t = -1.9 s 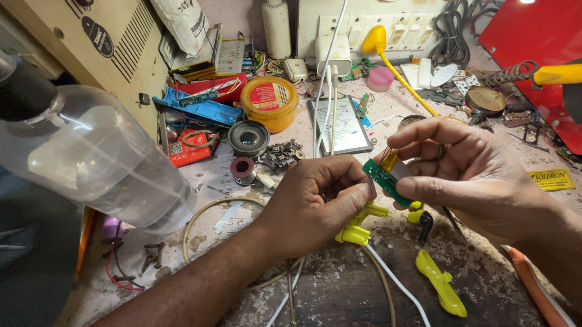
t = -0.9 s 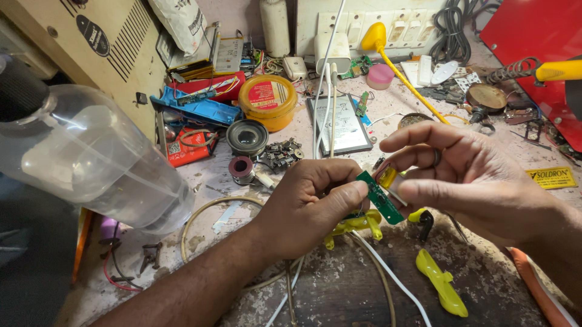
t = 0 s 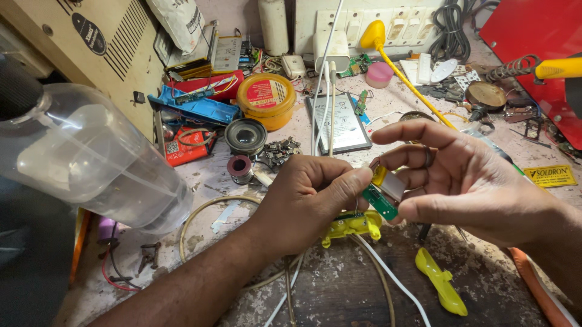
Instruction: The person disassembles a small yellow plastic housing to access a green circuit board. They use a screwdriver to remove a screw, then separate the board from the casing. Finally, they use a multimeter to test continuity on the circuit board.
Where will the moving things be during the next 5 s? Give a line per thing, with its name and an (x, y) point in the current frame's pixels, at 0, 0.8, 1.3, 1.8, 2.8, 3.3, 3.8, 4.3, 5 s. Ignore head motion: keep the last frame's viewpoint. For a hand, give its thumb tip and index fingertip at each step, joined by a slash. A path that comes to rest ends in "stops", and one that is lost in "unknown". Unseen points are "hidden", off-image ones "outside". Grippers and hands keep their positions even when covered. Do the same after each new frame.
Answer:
green circuit board: (378, 201) (376, 175) (372, 172) (373, 170) (365, 167) (369, 178) (368, 177) (377, 175) (389, 150)
small silver battery with yellow tape: (389, 183) (397, 163) (389, 161) (389, 159) (404, 151) (401, 157) (382, 161) (391, 158) (424, 135)
yellow plastic housing: (353, 227) (360, 199) (354, 200) (342, 184) (360, 214) (361, 222) (360, 221) (363, 220) (370, 184)
left hand: (367, 176)/(369, 202) (369, 185)/(371, 191) (360, 180)/(364, 140) (371, 185)/(369, 144) (361, 182)/(375, 139) (365, 189)/(377, 146) (364, 189)/(368, 149) (373, 183)/(370, 147) (376, 201)/(368, 147)
right hand: (411, 209)/(377, 142) (412, 196)/(389, 119) (412, 185)/(393, 113) (413, 178)/(391, 117) (433, 143)/(404, 148) (421, 144)/(396, 144) (412, 160)/(390, 150) (405, 169)/(386, 144) (435, 139)/(416, 133)

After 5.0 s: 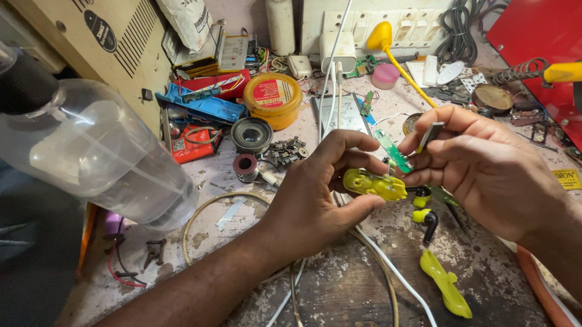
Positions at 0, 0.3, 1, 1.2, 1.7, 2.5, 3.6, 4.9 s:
green circuit board: (393, 152) (395, 150) (402, 149) (399, 147) (410, 144) (405, 165) (386, 181) (385, 209)
small silver battery with yellow tape: (429, 137) (450, 140) (444, 154) (445, 144) (450, 146) hidden hidden (412, 210)
yellow plastic housing: (374, 185) (374, 186) (371, 185) (369, 184) (367, 172) (377, 178) (347, 173) (363, 218)
left hand: (380, 202)/(373, 148) (380, 204)/(375, 154) (379, 201)/(376, 155) (378, 200)/(375, 155) (374, 192)/(372, 157) (382, 190)/(365, 156) (348, 155)/(364, 132) outside
right hand: (440, 141)/(421, 135) (466, 141)/(442, 135) (461, 130)/(446, 142) (430, 159)/(440, 141) (434, 158)/(417, 127) (420, 166)/(416, 163) (396, 178)/(374, 162) (404, 306)/(373, 300)

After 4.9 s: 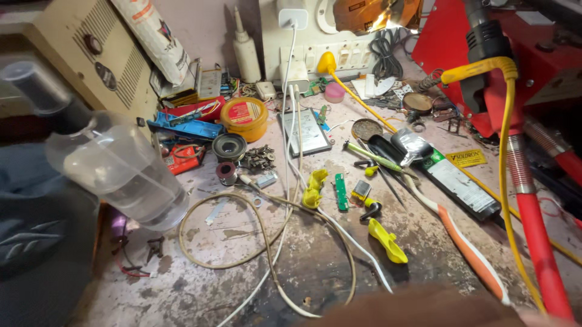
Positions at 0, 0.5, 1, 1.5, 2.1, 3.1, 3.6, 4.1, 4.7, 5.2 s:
orange multimeter probe: hidden outside outside outside outside (456, 252) (385, 243) (281, 149) (288, 185) (294, 185)
red multimeter probe: hidden outside outside outside outside (459, 216) (390, 199) (425, 153) (411, 177) (414, 190)
left hand: outside outside outside/(429, 308) outside outside (328, 124)/(308, 133) (367, 192)/(375, 156) (317, 153)/(318, 154) (325, 200)/(321, 194) (330, 202)/(325, 193)
right hand: (372, 277)/(348, 278) outside outside outside outside outside (381, 201)/(369, 186) (433, 118)/(407, 113) (393, 184)/(387, 170) (396, 208)/(392, 200)

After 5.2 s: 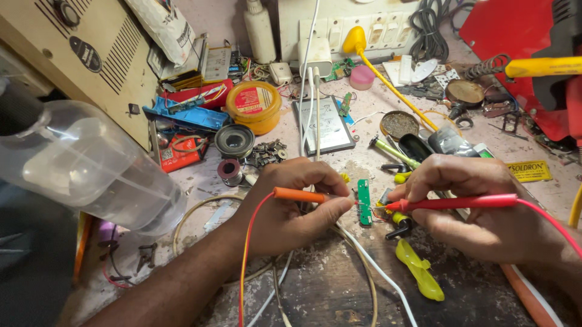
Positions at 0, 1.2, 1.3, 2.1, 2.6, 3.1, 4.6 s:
orange multimeter probe: (306, 196) (304, 201) (305, 203) (309, 210) stops
red multimeter probe: (452, 203) (464, 201) (464, 203) (452, 215) (447, 217) (456, 207) (444, 193)
left hand: (347, 206)/(342, 195) (350, 218)/(346, 208) (351, 222)/(347, 211) (353, 226)/(351, 215) (352, 224)/(351, 215) (351, 222)/(349, 214) (351, 219)/(347, 214)
right hand: (423, 215)/(419, 206) (435, 215)/(427, 204) (433, 218)/(428, 205) (421, 227)/(425, 216) (415, 230)/(420, 219) (421, 219)/(421, 209) (414, 197)/(414, 187)

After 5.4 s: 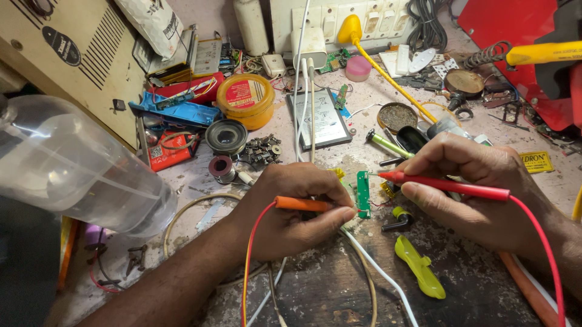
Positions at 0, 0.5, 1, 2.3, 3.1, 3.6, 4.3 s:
red multimeter probe: (445, 185) (443, 185) (474, 184) (449, 189) (445, 187) stops
right hand: (414, 189)/(413, 177) (415, 191)/(415, 178) (418, 181)/(407, 161) (392, 190)/(392, 180) stops

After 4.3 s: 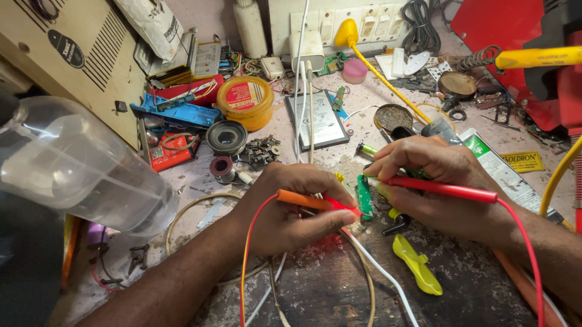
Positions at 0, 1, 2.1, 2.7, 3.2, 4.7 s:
orange multimeter probe: (306, 201) (294, 186) (298, 198) (304, 197) stops
red multimeter probe: (437, 188) (499, 184) (463, 215) (450, 220) (452, 214) (444, 198)
left hand: (349, 221)/(347, 212) (343, 202)/(342, 198) (345, 210)/(341, 198) (348, 207)/(343, 194) stops
right hand: (384, 190)/(388, 181) (418, 173)/(419, 163) (413, 221)/(413, 209) (404, 227)/(404, 214) (407, 221)/(404, 209) (400, 205)/(398, 187)

